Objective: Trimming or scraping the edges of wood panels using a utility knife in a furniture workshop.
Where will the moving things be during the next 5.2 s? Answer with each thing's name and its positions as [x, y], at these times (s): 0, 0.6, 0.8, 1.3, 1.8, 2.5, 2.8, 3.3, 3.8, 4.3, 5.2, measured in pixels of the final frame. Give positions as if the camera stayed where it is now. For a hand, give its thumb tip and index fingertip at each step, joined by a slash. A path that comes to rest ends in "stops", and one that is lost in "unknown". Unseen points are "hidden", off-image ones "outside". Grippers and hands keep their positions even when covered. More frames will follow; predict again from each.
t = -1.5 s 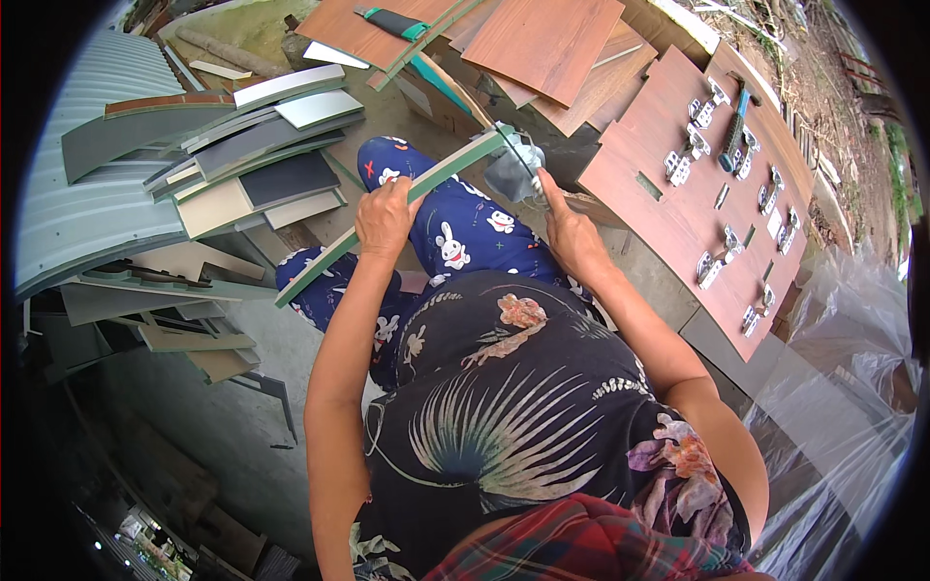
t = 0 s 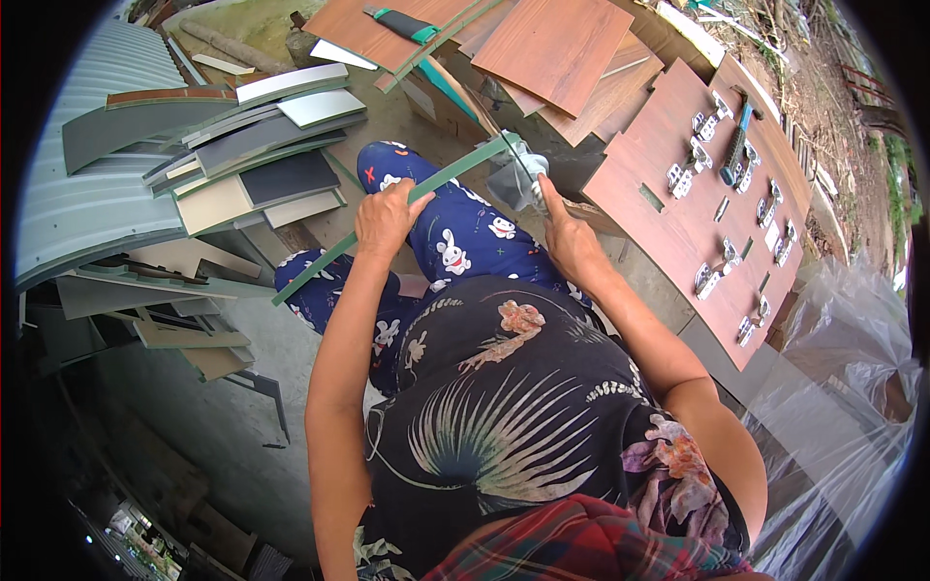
narrow green and cream board strip: [387, 208] [385, 202] [384, 202] [384, 200] [371, 195] stops
long blade tool with wrapped handle: [526, 170] [525, 169] [520, 161] [522, 176] [509, 156] [512, 166] [498, 141] [502, 151] [511, 154] [509, 156] [523, 141]
left hand: [429, 197]/[405, 193] [425, 190]/[398, 191] [425, 190]/[397, 192] [426, 188]/[398, 188] [416, 180]/[396, 183] stops
right hand: [551, 226]/[548, 176] [548, 226]/[546, 178] [546, 214]/[537, 163] [542, 228]/[542, 179] [533, 217]/[530, 173] [538, 225]/[527, 175] [526, 199]/[511, 151] [532, 219]/[515, 169] [539, 207]/[527, 162] [537, 208]/[527, 163] [537, 189]/[534, 142]

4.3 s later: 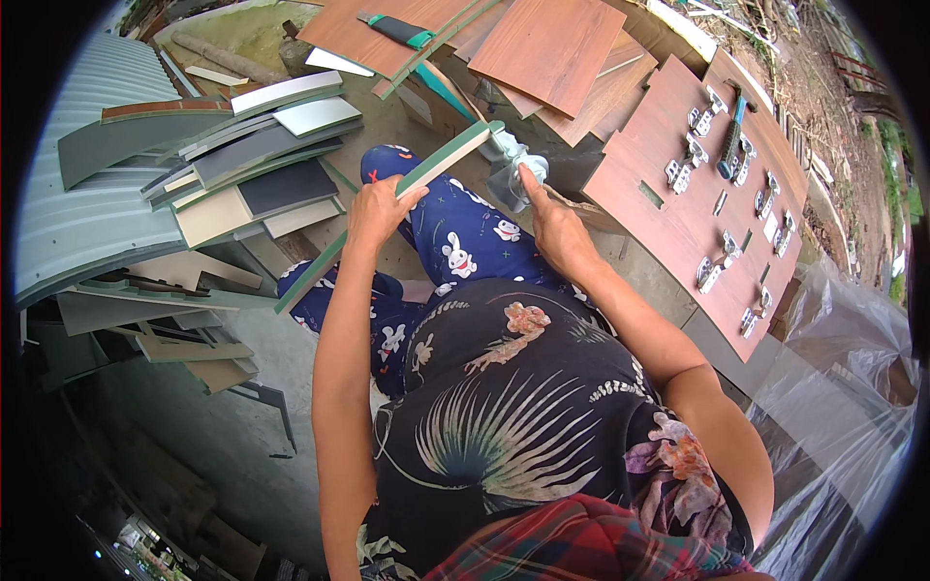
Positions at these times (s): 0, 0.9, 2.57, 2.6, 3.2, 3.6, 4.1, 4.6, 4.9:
long blade tool with wrapped handle: [509, 160] [521, 144] [515, 170] [515, 170] [512, 162] [495, 135] [497, 133] [506, 138] [517, 163]
left hand: [426, 191]/[405, 193] [420, 188]/[396, 190] [456, 171]/[428, 174] [456, 170]/[427, 176] [462, 166]/[431, 174] [470, 168]/[434, 176] [474, 167]/[437, 175] stops
right hand: [538, 210]/[526, 166] [537, 191]/[532, 145] [546, 222]/[534, 175] [546, 223]/[533, 175] [542, 216]/[530, 170] [521, 179]/[507, 134] [523, 172]/[511, 126] [536, 184]/[522, 137] [553, 218]/[537, 169]

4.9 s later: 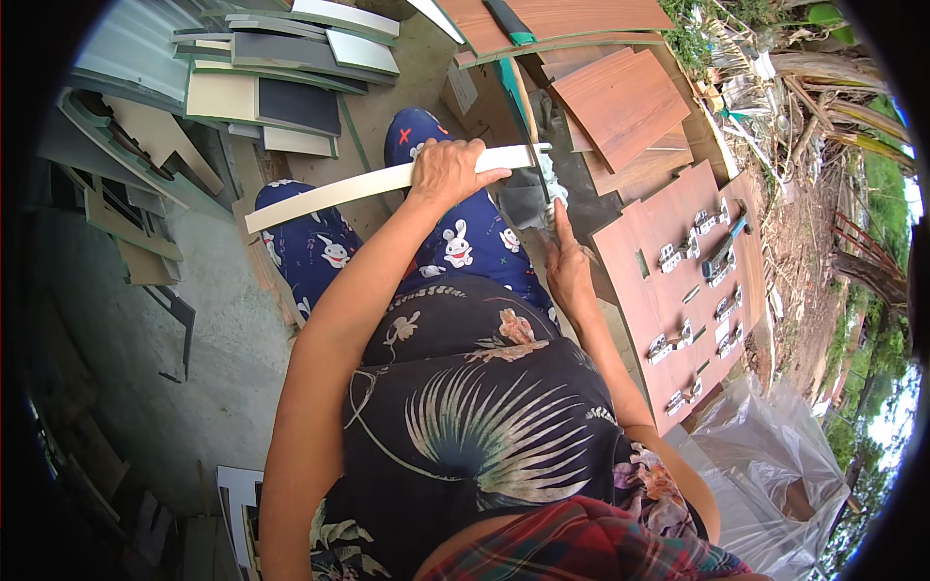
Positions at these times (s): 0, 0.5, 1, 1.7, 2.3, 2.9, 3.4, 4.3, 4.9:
long blade tool with wrapped handle: [545, 186] [553, 181] [549, 162] [548, 170] [551, 189] [548, 177] [551, 196] [545, 167] [559, 197]
right hand: [554, 248]/[560, 200] [559, 236]/[571, 191] [555, 215]/[564, 169] [552, 222]/[561, 180] [553, 250]/[567, 205] [550, 230]/[562, 187] [550, 253]/[565, 208] [549, 221]/[560, 178] [563, 256]/[574, 213]

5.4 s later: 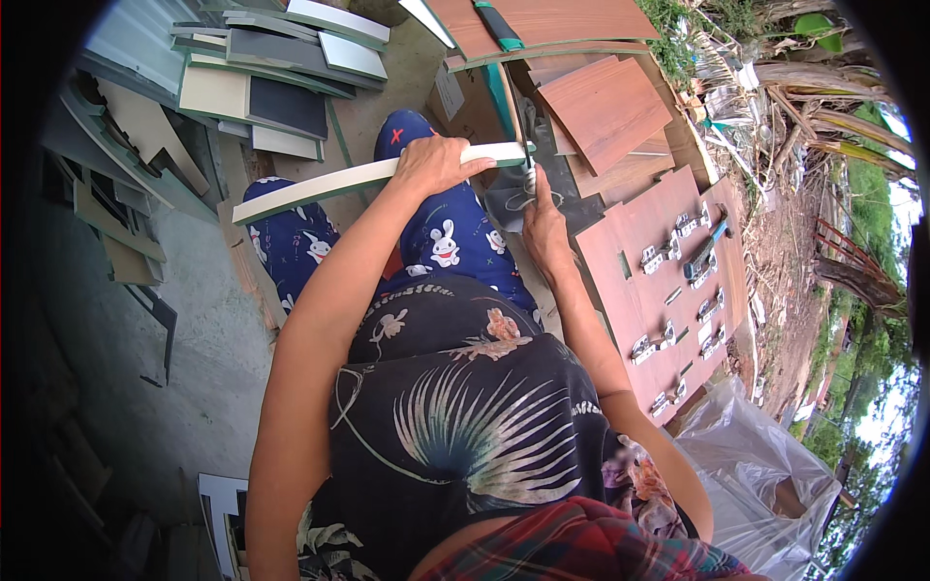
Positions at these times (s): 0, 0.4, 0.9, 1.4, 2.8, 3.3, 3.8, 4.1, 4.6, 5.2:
long blade tool with wrapped handle: [527, 160] [536, 196] [539, 203] [535, 198] [526, 194] [533, 183] [541, 194] [530, 164] stops
right hand: [531, 210]/[542, 168] [537, 250]/[554, 207] [537, 256]/[553, 217] [535, 255]/[550, 214] [522, 251]/[537, 211] [535, 233]/[548, 191] [543, 247]/[557, 206] [534, 209]/[544, 173] stops

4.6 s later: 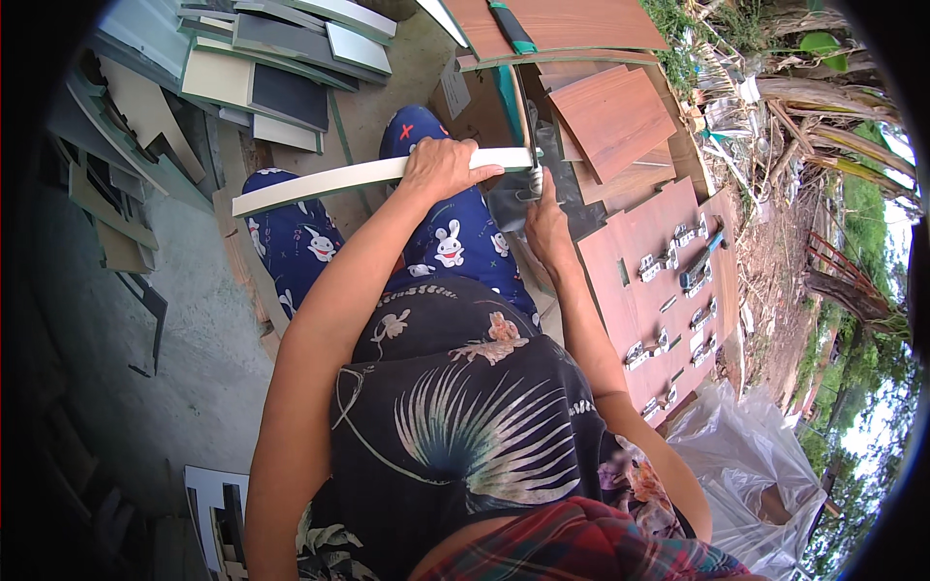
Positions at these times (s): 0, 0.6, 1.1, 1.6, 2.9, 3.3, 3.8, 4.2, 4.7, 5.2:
long blade tool with wrapped handle: [535, 163] [533, 164] [533, 165] [533, 164] [536, 196] [531, 166] [531, 186] [529, 191] [526, 167] [522, 162]
left hand: [500, 172]/[463, 163] [496, 174]/[459, 163] [497, 174]/[461, 163] [498, 174]/[461, 162] [497, 166]/[460, 164] [498, 162]/[459, 165] [493, 157]/[454, 162] [491, 152]/[449, 159] [486, 146]/[442, 158] [483, 144]/[440, 157]
right hand: [533, 209]/[549, 175] [533, 208]/[549, 172] [532, 210]/[550, 173] [529, 205]/[546, 173] [533, 248]/[555, 209] [526, 210]/[548, 171] [524, 234]/[550, 194] [521, 253]/[534, 212] [521, 225]/[528, 179] [520, 222]/[527, 175]

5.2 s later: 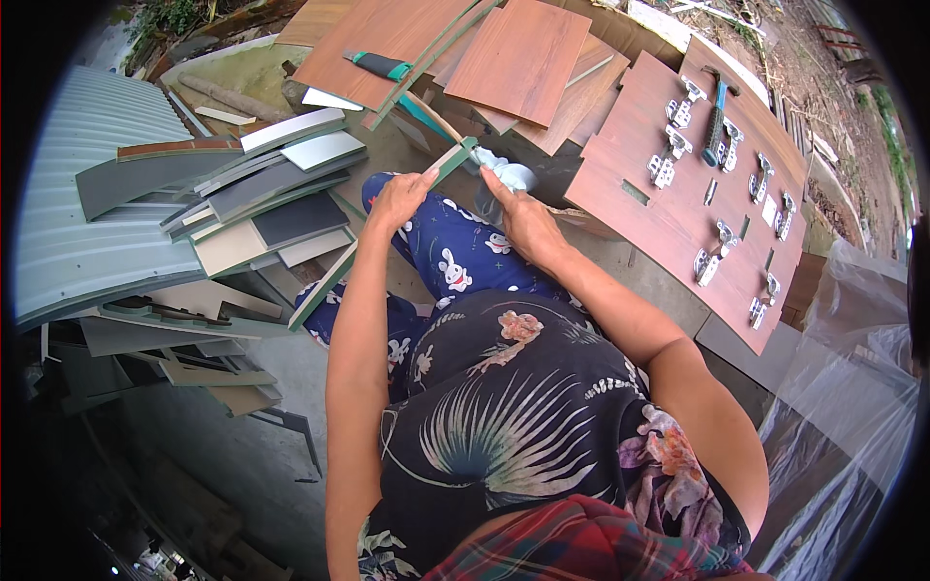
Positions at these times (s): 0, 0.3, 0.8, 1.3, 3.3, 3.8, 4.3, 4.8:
long blade tool with wrapped handle: [474, 160] [491, 182] [489, 180] [490, 179] [478, 169] [482, 172] [498, 184] [492, 177]
left hand: [434, 169]/[416, 200] [435, 171]/[417, 202] [432, 171]/[416, 205] [433, 172]/[416, 204] [429, 163]/[417, 203] [419, 158]/[411, 201] [433, 160]/[421, 202] [432, 158]/[420, 202]
right hand: [511, 209]/[485, 167] [531, 242]/[506, 198] [528, 244]/[503, 196] [529, 242]/[504, 195] [518, 223]/[492, 178] [525, 229]/[503, 185] [539, 251]/[519, 200] [533, 244]/[509, 195]

